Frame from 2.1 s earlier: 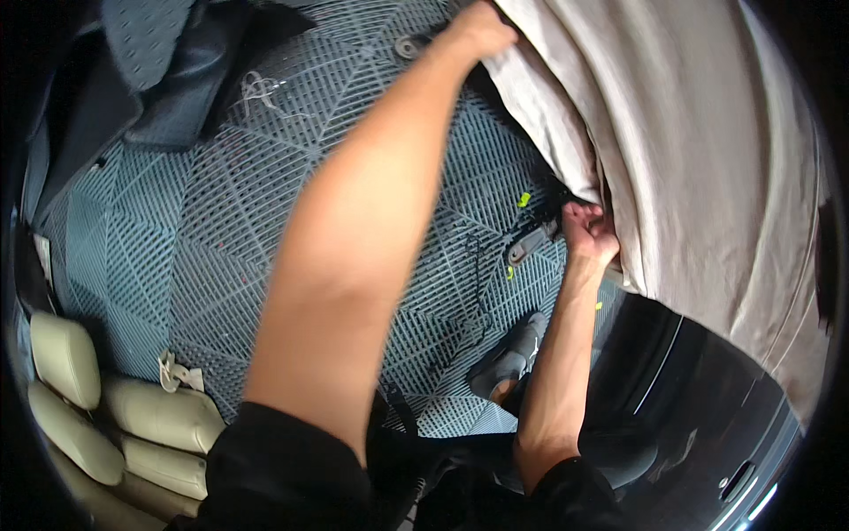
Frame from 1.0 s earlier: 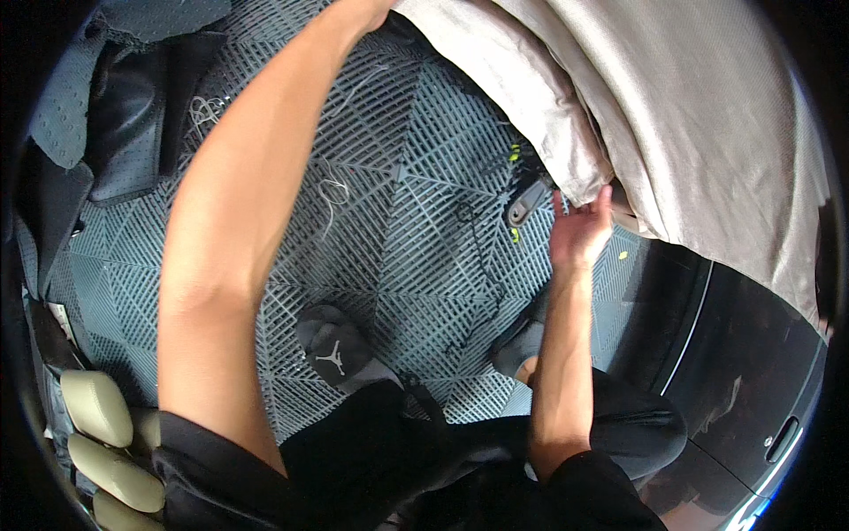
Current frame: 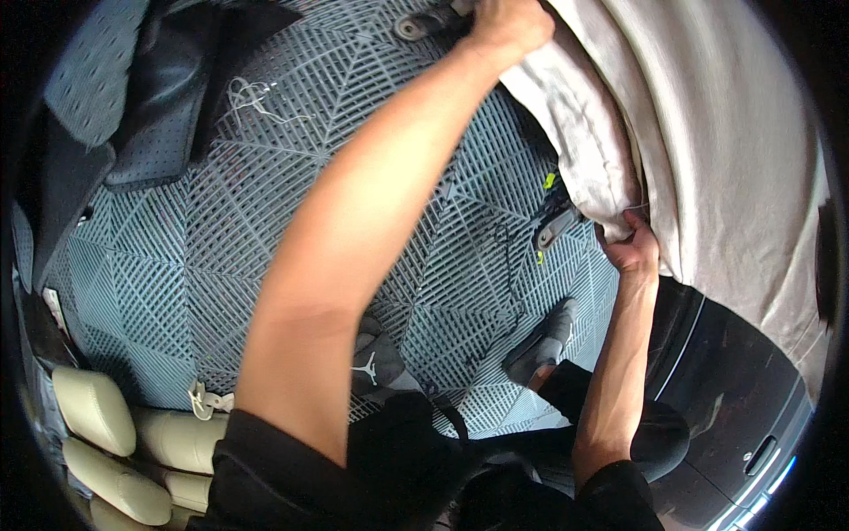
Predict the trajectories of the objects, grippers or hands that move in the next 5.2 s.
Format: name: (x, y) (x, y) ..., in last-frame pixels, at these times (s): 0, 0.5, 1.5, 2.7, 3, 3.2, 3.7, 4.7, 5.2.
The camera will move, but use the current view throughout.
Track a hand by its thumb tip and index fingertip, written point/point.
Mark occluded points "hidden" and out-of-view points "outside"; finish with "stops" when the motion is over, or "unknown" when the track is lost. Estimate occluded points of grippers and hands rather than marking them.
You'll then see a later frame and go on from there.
car seat with beige fabric cover: (703, 146) (720, 145) (717, 159) (675, 171) (692, 160) (697, 161) (684, 144) (621, 188) (629, 186)
left hand: (536, 22)/(516, 18) (559, 33)/(535, 32) (544, 34)/(530, 27) (525, 31)/(520, 24) (552, 29)/(543, 9) (562, 28)/(557, 9) (551, 67)/(550, 52) (492, 103)/(493, 91) (451, 83)/(446, 71)
right hand: (627, 211)/(625, 201) (663, 212)/(646, 189) (652, 222)/(632, 214) (650, 229)/(626, 216) (650, 227)/(629, 211) (650, 227)/(632, 211) (644, 237)/(629, 219) (608, 275)/(588, 271) (597, 269)/(588, 261)

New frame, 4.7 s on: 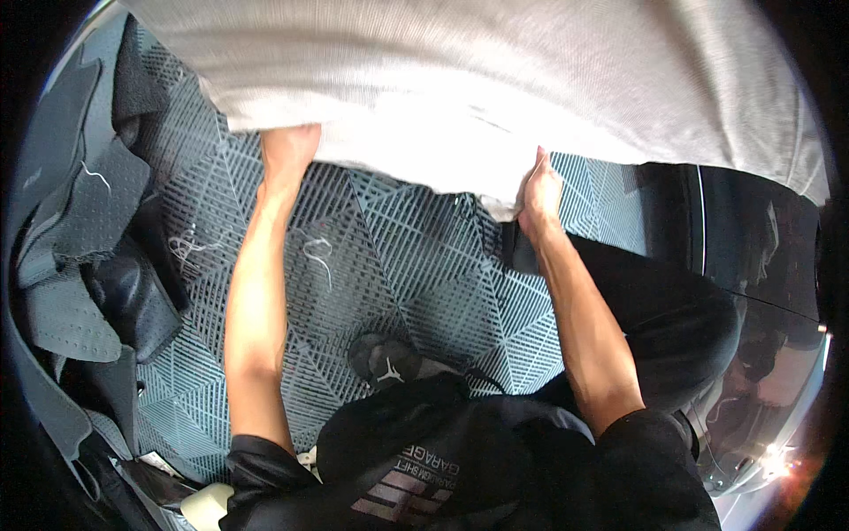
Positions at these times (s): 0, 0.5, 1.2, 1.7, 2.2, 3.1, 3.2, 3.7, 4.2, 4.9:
car seat with beige fabric cover: (484, 73) (502, 62) (408, 67) (392, 71) (494, 59) outside outside outside (250, 95) (496, 99)
left hand: (313, 110)/(308, 100) (284, 118)/(277, 110) (256, 195)/(233, 233) (282, 161)/(272, 157) (505, 187)/(467, 166) (445, 140)/(445, 118) (436, 139)/(447, 111) (258, 179)/(270, 141) (168, 304)/(142, 273) (521, 199)/(498, 148)
right hand: (538, 153)/(523, 161) (527, 155)/(517, 152) (467, 210)/(465, 218) (485, 188)/(475, 177) (499, 196)/(492, 191) (567, 91)/(523, 86) (563, 90)/(517, 86) (543, 121)/(495, 133) (426, 208)/(399, 210) (490, 131)/(470, 146)

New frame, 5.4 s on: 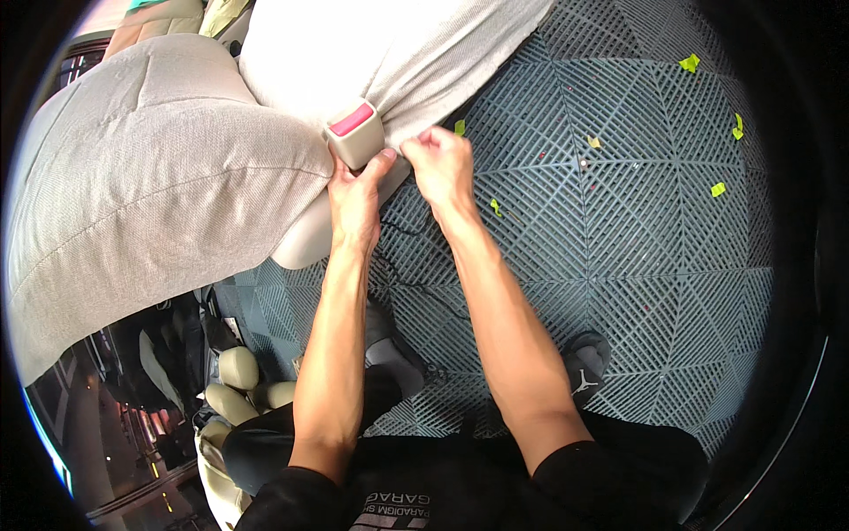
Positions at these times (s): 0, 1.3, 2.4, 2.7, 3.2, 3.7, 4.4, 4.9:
thin black cord: (414, 283) (414, 283) (414, 283) (414, 283) (414, 283) (450, 287) (446, 215) (531, 178)
left hand: (392, 153)/(362, 125) (386, 143)/(359, 131) (453, 213)/(428, 175) (446, 167)/(399, 126) (423, 141)/(393, 121) (395, 131)/(392, 116) (433, 141)/(391, 105) (424, 166)/(408, 115)
right hand: (405, 141)/(408, 153) (395, 103)/(400, 92) (399, 113)/(417, 111) (439, 128)/(428, 111) (435, 124)/(414, 110) (474, 96)/(470, 96) (504, 109)/(491, 146) (645, 64)/(591, 54)

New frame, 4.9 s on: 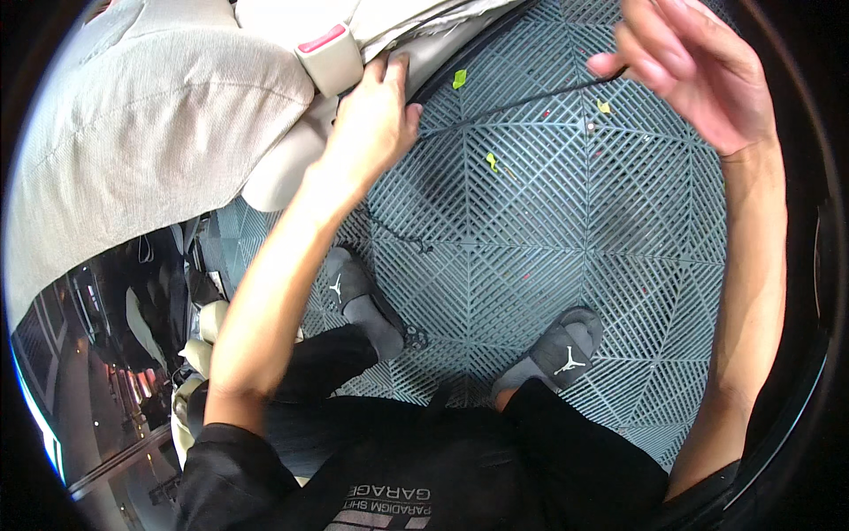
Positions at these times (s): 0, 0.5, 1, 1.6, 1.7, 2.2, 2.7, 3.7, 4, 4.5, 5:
car seat with beige fabric cover: (225, 80) (225, 80) (225, 80) (225, 80) (225, 80) (225, 80) (257, 90) (246, 75) (248, 76) (237, 91) (237, 91)
thin black cord: (531, 100) (435, 227) (443, 190) (498, 192) (499, 197) (510, 192) (404, 184) (355, 210) (431, 301) (579, 96) (579, 96)
left hand: (416, 109)/(403, 55) (502, 219)/(520, 280) (492, 79)/(588, 172) (471, 176)/(464, 165) (421, 196)/(415, 195) (416, 197)/(407, 211) (267, 205)/(282, 175) (31, 235)/(37, 232) (29, 243)/(37, 243) (431, 140)/(416, 115) (434, 111)/(392, 60)
right hand: (663, 5)/outside (590, 18)/(554, 33) (437, 188)/(425, 179) (508, 153)/(498, 178) (495, 163)/(487, 187) (475, 162)/(471, 182) (397, 213)/(398, 196) (369, 230)/(377, 236) (463, 300)/(469, 296) (411, 94)/(430, 99) (417, 29)/(422, 35)

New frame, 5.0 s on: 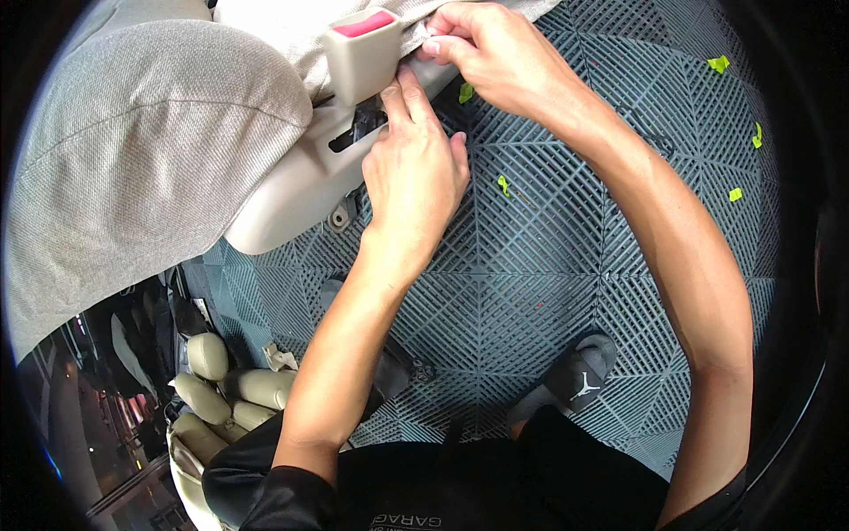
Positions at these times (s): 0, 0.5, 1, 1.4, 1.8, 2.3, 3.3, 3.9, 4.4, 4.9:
thin black cord: (643, 139) (628, 139) (614, 135) (633, 146) (628, 143) (613, 136) (571, 133) (571, 129) (594, 93) (596, 102)
left hand: (447, 132)/(401, 71) (428, 83)/(402, 68) (437, 96)/(396, 64) (402, 169)/(414, 151) (372, 159)/(382, 126) (370, 155)/(373, 124) (352, 172)/(355, 158) (366, 153)/(370, 125) (363, 173)/(380, 147) (199, 250)/(223, 216)
right hand: (435, 34)/(438, 42) (450, 46)/(449, 36) (412, 52)/(414, 40) (415, 48)/(403, 42) (412, 43)/(394, 30) (416, 62)/(404, 47) (370, 87)/(362, 78) (391, 82)/(368, 74) (381, 99)/(367, 87) (360, 92)/(354, 96)

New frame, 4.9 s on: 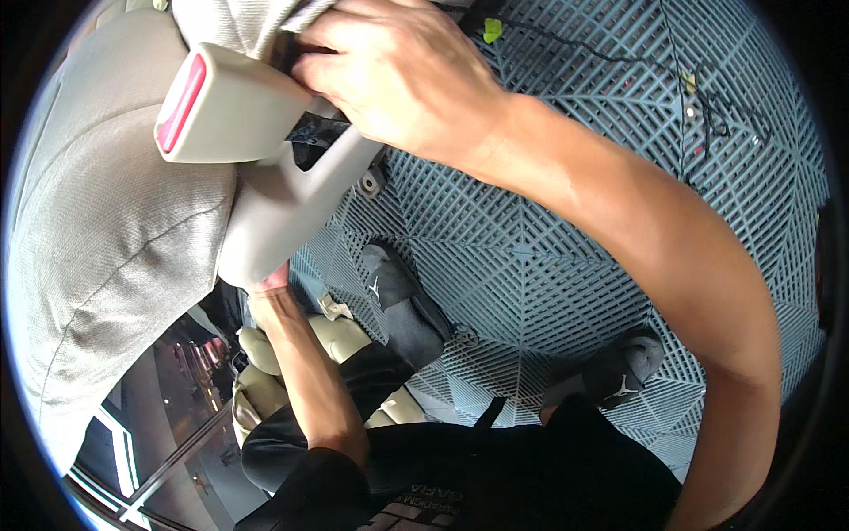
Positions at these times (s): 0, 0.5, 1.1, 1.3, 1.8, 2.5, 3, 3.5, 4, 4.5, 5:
thin black cord: (696, 100) (711, 108) (736, 132) (743, 139) (720, 119) (715, 132) (795, 132) (778, 191) (761, 286) (695, 115) (694, 111)
left hand: (223, 248)/(237, 214) (228, 228)/(237, 188) (418, 101)/(358, 20) (388, 104)/(333, 43) (409, 95)/(367, 33) (402, 74)/(342, 33) (699, 127)/(680, 112) (738, 226)/(769, 169) (683, 307)/(683, 311) (600, 226)/(592, 223) (562, 184)/(549, 155)
right hand: (319, 75)/(318, 79) (352, 85)/(335, 70) (374, 23)/(359, 15) (366, 56)/(362, 31) (347, 57)/(347, 25) outside unknown

